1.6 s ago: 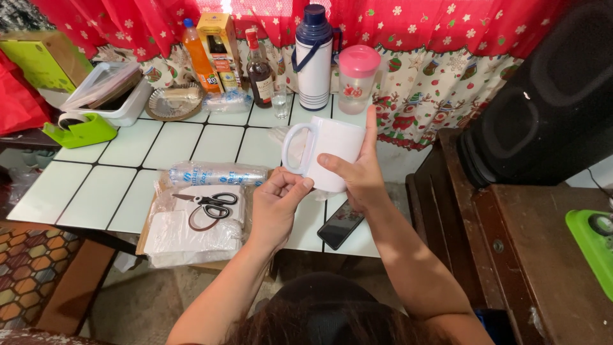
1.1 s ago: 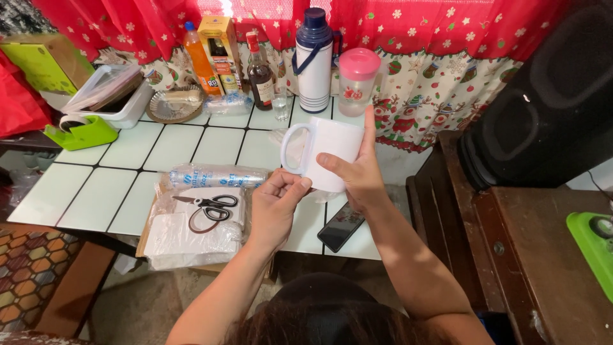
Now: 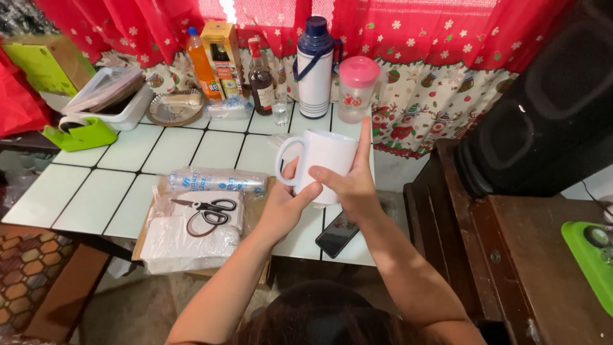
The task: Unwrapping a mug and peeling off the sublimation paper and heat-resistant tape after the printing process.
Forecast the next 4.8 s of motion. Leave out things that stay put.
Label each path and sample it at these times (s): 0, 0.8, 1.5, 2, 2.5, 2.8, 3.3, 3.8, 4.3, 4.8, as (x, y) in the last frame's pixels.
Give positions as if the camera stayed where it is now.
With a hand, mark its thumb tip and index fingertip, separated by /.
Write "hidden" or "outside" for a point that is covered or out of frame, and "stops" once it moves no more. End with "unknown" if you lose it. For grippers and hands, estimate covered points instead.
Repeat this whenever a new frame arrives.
white ceramic mug: (324, 167) (297, 152) (306, 166) (326, 179) (356, 178) (353, 180) (327, 175) (290, 156) (250, 145) (240, 141)
white sublimation paper: (327, 169) (296, 152) (307, 167) (330, 182) (344, 171) (338, 173) (314, 173) (286, 159) (248, 149) (237, 144)
left hand: (317, 185)/(305, 155) (259, 153)/(305, 155) (272, 166)/(307, 154) (325, 199)/(300, 162) (347, 231)/(328, 167) (321, 188)/(328, 173) (312, 191)/(300, 168) (306, 190)/(255, 159) (256, 166)/(214, 116) (250, 137)/(228, 94)
right hand: (310, 172)/(366, 122) (314, 178)/(375, 121) (320, 185)/(379, 132) (328, 177)/(375, 143) (388, 162)/(371, 135) (376, 180)/(378, 134) (352, 176)/(403, 139) (327, 147)/(382, 117) (287, 128)/(310, 106) (278, 115)/(292, 100)

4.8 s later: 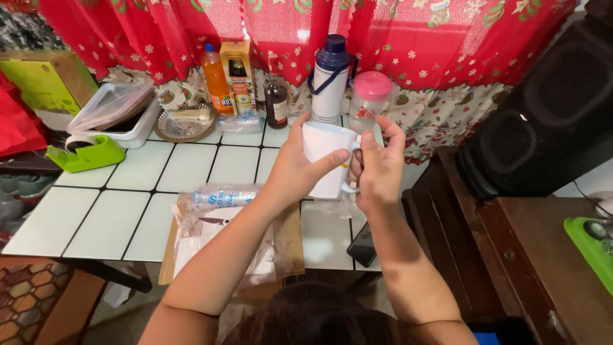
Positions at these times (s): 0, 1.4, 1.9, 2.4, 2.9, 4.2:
white ceramic mug: (329, 159) (320, 166) (317, 162) (315, 163) (313, 164) (314, 154)
white sublimation paper: (326, 162) (300, 165) (299, 161) (299, 163) (297, 165) (305, 154)
left hand: (353, 155)/(310, 114) (289, 149)/(291, 125) (291, 147)/(290, 123) (290, 146)/(290, 121) (286, 149)/(286, 123) (295, 136)/(291, 110)
right hand: (370, 134)/(378, 120) (360, 129)/(358, 116) (355, 127)/(355, 113) (343, 136)/(357, 110) (341, 136)/(354, 110) (345, 127)/(348, 109)

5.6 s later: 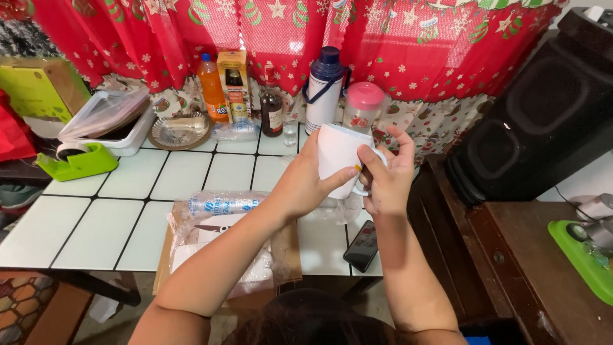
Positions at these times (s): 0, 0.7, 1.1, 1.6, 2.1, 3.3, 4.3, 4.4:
white ceramic mug: (343, 161) (344, 157) (339, 149) (356, 152) (372, 160) (373, 167) (365, 158) (365, 159)
white sublimation paper: (341, 162) (344, 158) (339, 149) (356, 153) (372, 161) (374, 171) (366, 160) (366, 161)
left hand: (366, 166)/(324, 128) (368, 159)/(346, 151) (369, 148)/(336, 140) (346, 162)/(332, 129) (356, 178)/(339, 128) (358, 189)/(344, 166) (344, 173)/(337, 172) (344, 174)/(337, 171)
right hand: (362, 145)/(390, 129) (375, 137)/(377, 125) (359, 160)/(397, 131) (374, 160)/(404, 131) (400, 165)/(386, 135) (370, 171)/(404, 127) (365, 157)/(392, 127) (365, 158)/(393, 127)

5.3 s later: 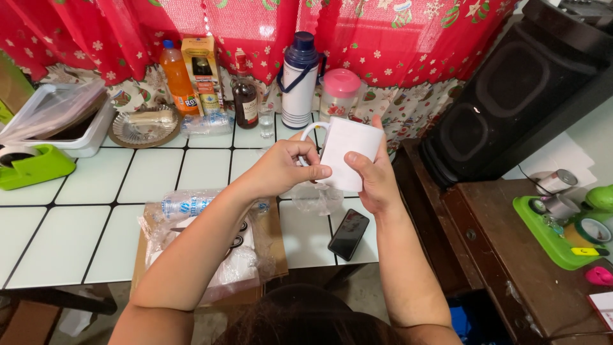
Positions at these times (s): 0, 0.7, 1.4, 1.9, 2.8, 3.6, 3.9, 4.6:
white sublimation paper: (350, 155) (350, 154) (344, 150) stops
left hand: (328, 172)/(319, 171) (328, 174)/(319, 171) (323, 167)/(316, 167) (322, 168)/(314, 171) (317, 162)/(310, 169) stops
right hand: (348, 153)/(376, 118) (349, 154)/(375, 118) (380, 132)/(364, 114) (379, 133)/(363, 118) (327, 196)/(382, 114) (317, 189)/(377, 115) stops

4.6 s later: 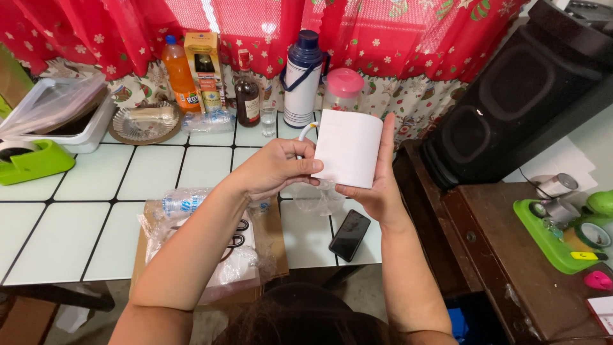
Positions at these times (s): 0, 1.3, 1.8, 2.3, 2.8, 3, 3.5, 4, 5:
white ceramic mug: (346, 149) (347, 152) (350, 153) (360, 159) (366, 163) (367, 163) (370, 167) (367, 174) (354, 175)
white sublimation paper: (348, 149) (349, 152) (352, 153) (362, 158) (367, 165) (368, 166) (368, 175) (364, 184) (351, 186)
left hand: (324, 165)/(317, 172) (322, 168)/(315, 174) (323, 167)/(318, 173) (333, 178)/(326, 178) (337, 186)/(330, 182) (337, 186)/(330, 183) (338, 195)/(329, 189) (337, 202)/(330, 182) (331, 169)/(320, 164)
right hand: (324, 191)/(388, 114) (327, 194)/(393, 116) (329, 195)/(397, 116) (336, 202)/(407, 120) (354, 194)/(402, 125) (354, 194)/(404, 122) (351, 209)/(410, 126) (347, 223)/(404, 132) (326, 210)/(396, 137)

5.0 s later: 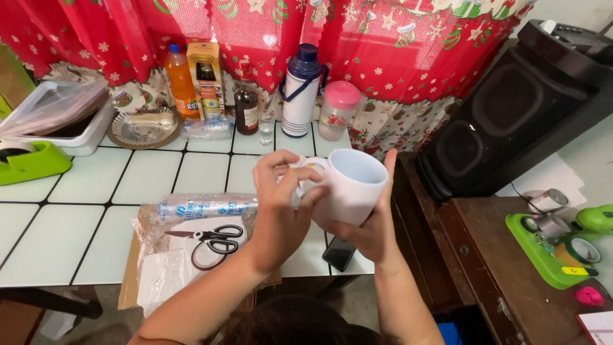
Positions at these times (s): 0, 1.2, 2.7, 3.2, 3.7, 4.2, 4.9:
white ceramic mug: (349, 190) (337, 192) (384, 203) (390, 197) (394, 201) (394, 208) (395, 211)
white sublimation paper: (346, 200) (336, 199) (383, 212) (389, 206) (392, 211) (383, 218) (387, 222)
left hand: (325, 183)/(315, 178) (331, 201)/(333, 167) (390, 221)/(368, 172) (397, 206)/(373, 166) (382, 201)/(362, 166) (378, 199)/(360, 179) (367, 187)/(362, 187)
right hand: (320, 225)/(391, 153) (346, 234)/(389, 177) (419, 223)/(445, 171) (378, 229)/(433, 167) (396, 224)/(432, 154) (416, 236)/(423, 156) (422, 240)/(421, 158)

